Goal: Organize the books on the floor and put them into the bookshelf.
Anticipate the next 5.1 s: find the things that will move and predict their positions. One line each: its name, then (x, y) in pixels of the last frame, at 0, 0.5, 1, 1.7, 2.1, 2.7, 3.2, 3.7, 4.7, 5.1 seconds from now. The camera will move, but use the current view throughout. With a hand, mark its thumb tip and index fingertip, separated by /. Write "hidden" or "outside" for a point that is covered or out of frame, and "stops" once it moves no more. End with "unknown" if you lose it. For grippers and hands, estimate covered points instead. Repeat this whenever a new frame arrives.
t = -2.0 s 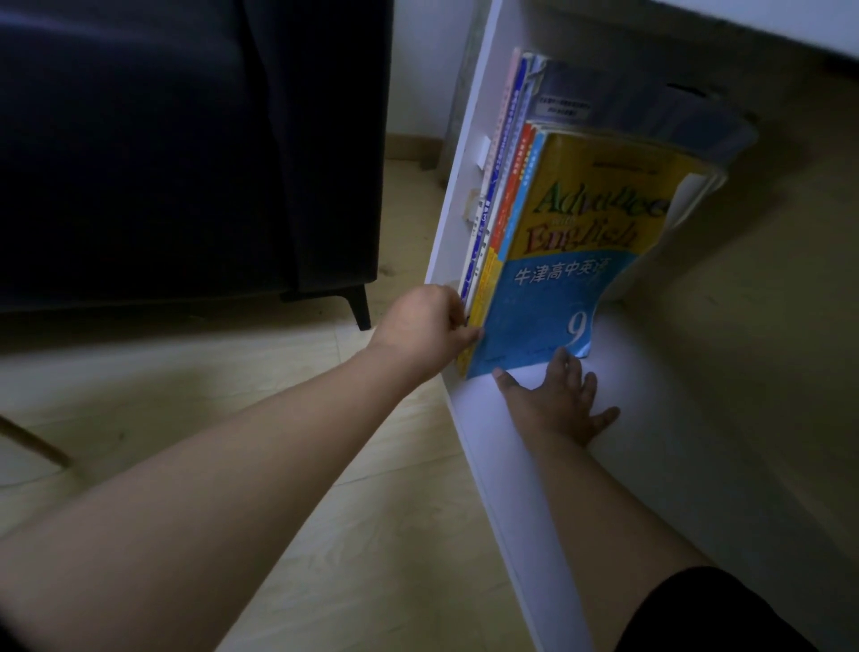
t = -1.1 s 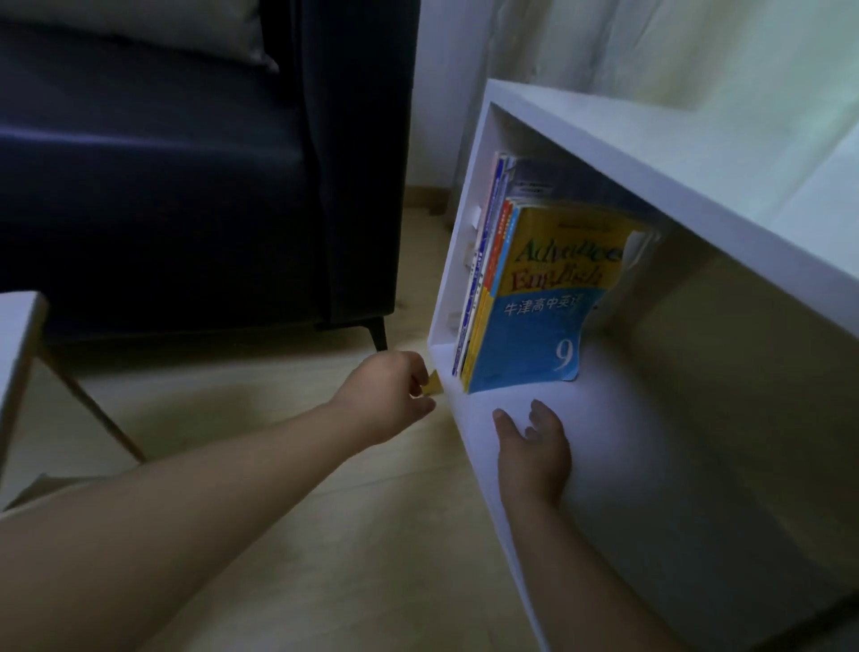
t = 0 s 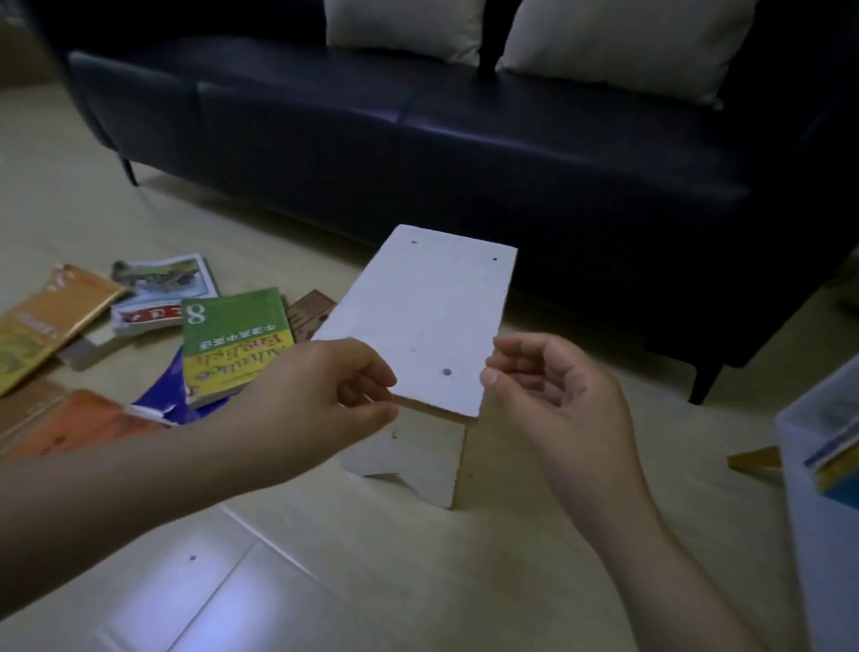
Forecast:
green and yellow English textbook number 8: (238, 344) (238, 344) (238, 344) (238, 344) (222, 343) (217, 343) (198, 340) (160, 416) (122, 520) (95, 566)
orange and yellow English textbook number 5: (40, 325) (40, 325) (40, 325) (40, 325) (40, 325) (22, 332) (8, 351) outside (3, 472) outside
left hand: (395, 407)/(402, 385) (119, 438)/(129, 419) (30, 478)/(44, 462) (8, 433)/(9, 425) (23, 396)/(17, 381) (37, 392)/(16, 381) (18, 382)/(11, 366) outside/(8, 467) (57, 526)/(34, 474) (26, 531)/(36, 504)
right hand: (483, 373)/(492, 341) (162, 406)/(154, 389) (85, 458)/(100, 427) (173, 424)/(172, 368) (154, 416)/(174, 358) (160, 414)/(183, 368) (170, 373)/(194, 377) (154, 432)/(177, 450) (140, 541)/(186, 451) (144, 552)/(168, 484)

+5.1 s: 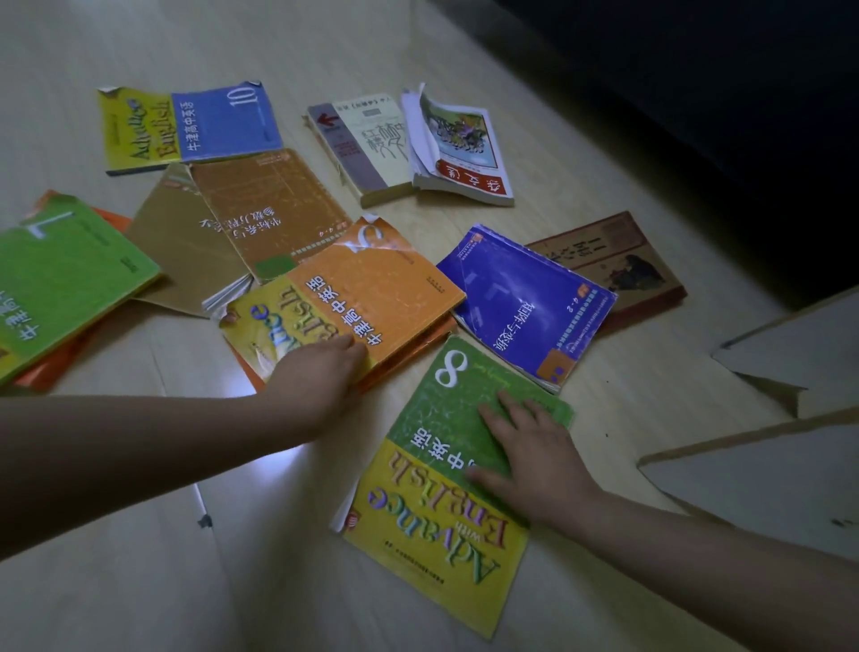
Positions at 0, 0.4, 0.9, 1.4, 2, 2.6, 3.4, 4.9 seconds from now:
green and yellow English textbook number 8: (454, 477) (455, 503) (455, 503) hidden hidden hidden hidden hidden
orange and yellow English textbook number 5: (338, 309) (390, 370) (468, 461) (463, 478) (450, 507) (456, 461) stops
green and yellow English textbook number 7: (64, 280) (64, 280) (64, 280) (64, 280) (64, 280) (64, 280) (51, 328) (45, 350)
left hand: (362, 379)/(362, 349) (410, 432)/(408, 431) (391, 404)/(386, 382) (401, 453)/(395, 444) (405, 480)/(378, 454) (309, 405)/(305, 390) (154, 312)/(100, 255) (143, 281)/(97, 247)
right hand: (463, 465)/(479, 394) (485, 343)/(478, 358) (535, 405)/(530, 385) (539, 411)/(573, 369) (501, 446)/(532, 400) (422, 391)/(430, 354) (261, 284)/(263, 268) (218, 203)/(241, 170)

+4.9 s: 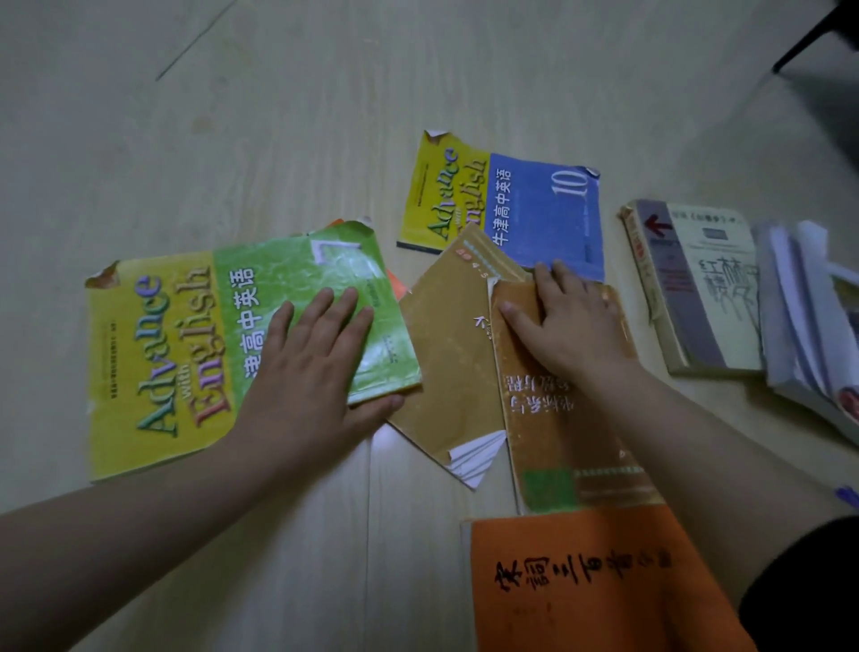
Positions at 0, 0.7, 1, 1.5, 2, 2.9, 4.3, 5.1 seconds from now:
blue and yellow English textbook number 10: (501, 206) (505, 224) (508, 221) (543, 191) (707, 261) outside outside outside
green and yellow English textbook number 7: (242, 347) (255, 356) (263, 352) (253, 358) (247, 374) hidden outside outside
left hand: (399, 393)/(362, 313) (401, 399)/(363, 320) (405, 399)/(367, 318) (398, 398)/(359, 320) (412, 391)/(364, 346) outside outside outside
right hand: (505, 302)/(539, 262) (569, 274)/(614, 250) (555, 275)/(611, 275) (628, 216)/(640, 222) (749, 297)/(774, 315) outside outside outside

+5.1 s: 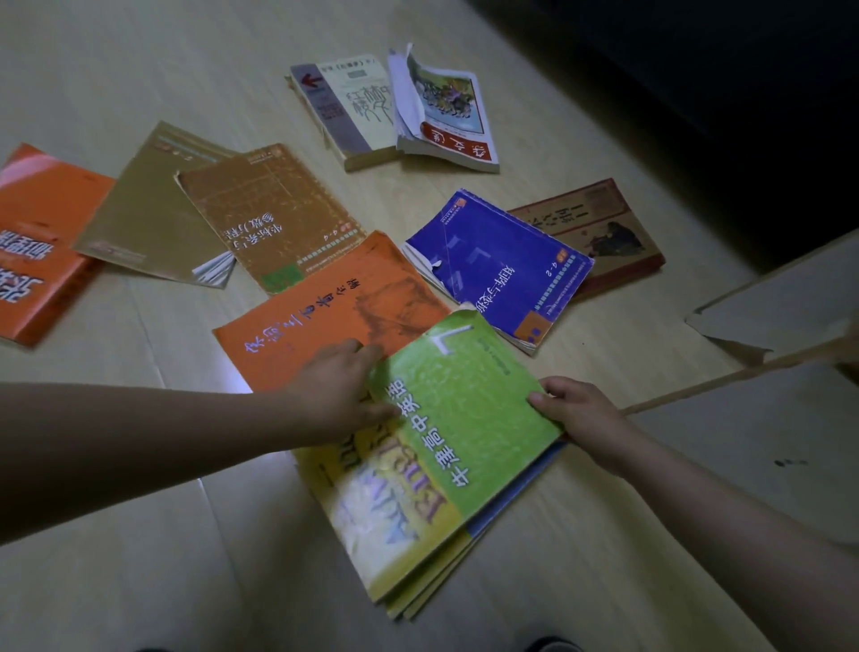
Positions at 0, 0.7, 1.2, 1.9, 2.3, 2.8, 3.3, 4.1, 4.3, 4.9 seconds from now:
green and yellow English textbook number 7: (427, 450) (432, 466) (437, 490) (439, 513) (441, 511) (464, 475) (500, 410) (546, 326) (540, 333) (542, 336)
left hand: (405, 404)/(386, 341) (415, 419)/(401, 370) (409, 440)/(402, 380) (398, 455)/(380, 404) (401, 459)/(379, 434) (419, 398)/(405, 385) (413, 381)/(395, 380) (461, 325)/(476, 294) (461, 333)/(463, 291) (462, 350)/(466, 288)
right hand: (526, 397)/(519, 401) (496, 400)/(524, 361) (486, 432)/(520, 349) (455, 476)/(444, 391) (454, 480)/(446, 398) (462, 431)/(469, 401) (534, 369)/(540, 375) (589, 333)/(584, 323) (574, 330)/(597, 304) (575, 337)/(595, 312)

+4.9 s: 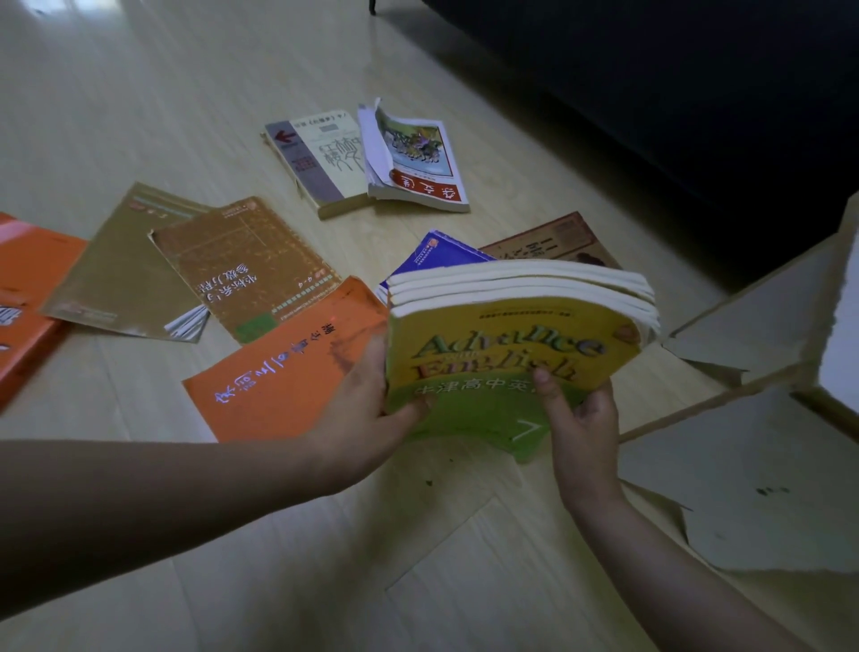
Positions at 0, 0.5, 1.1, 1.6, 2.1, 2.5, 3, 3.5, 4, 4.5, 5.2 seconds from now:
green and yellow English textbook number 7: (507, 374) (500, 362) (719, 151) hidden hidden outside hidden hidden hidden hidden hidden
left hand: (429, 392)/(426, 331) (415, 379)/(417, 337) (518, 197)/(516, 173) unknown
right hand: (540, 372)/(559, 345) (525, 382)/(534, 364) (729, 244)/(717, 243) outside outside outside outside unknown

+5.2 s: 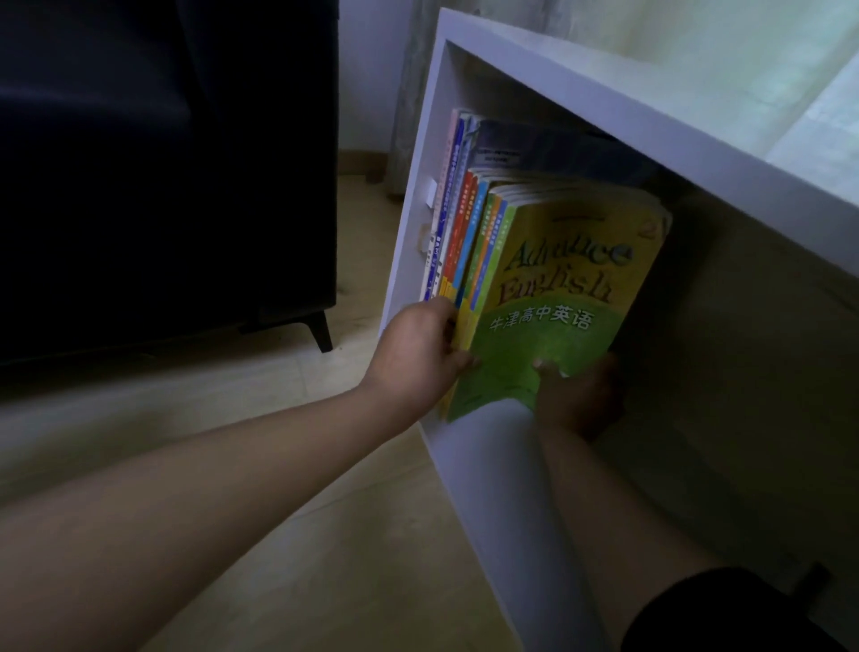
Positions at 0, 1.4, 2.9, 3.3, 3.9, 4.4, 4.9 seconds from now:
green and yellow English textbook number 7: (550, 309) (530, 303) (535, 303) (535, 303) (535, 303) hidden hidden
left hand: (478, 356)/(457, 327) (477, 347)/(424, 283) (437, 380)/(396, 334) (394, 453)/(380, 410) outside unknown
right hand: (536, 360)/(595, 361) (515, 350)/(537, 354) (499, 404)/(506, 393) (449, 460)/(455, 441) (195, 422)/(185, 402) unknown

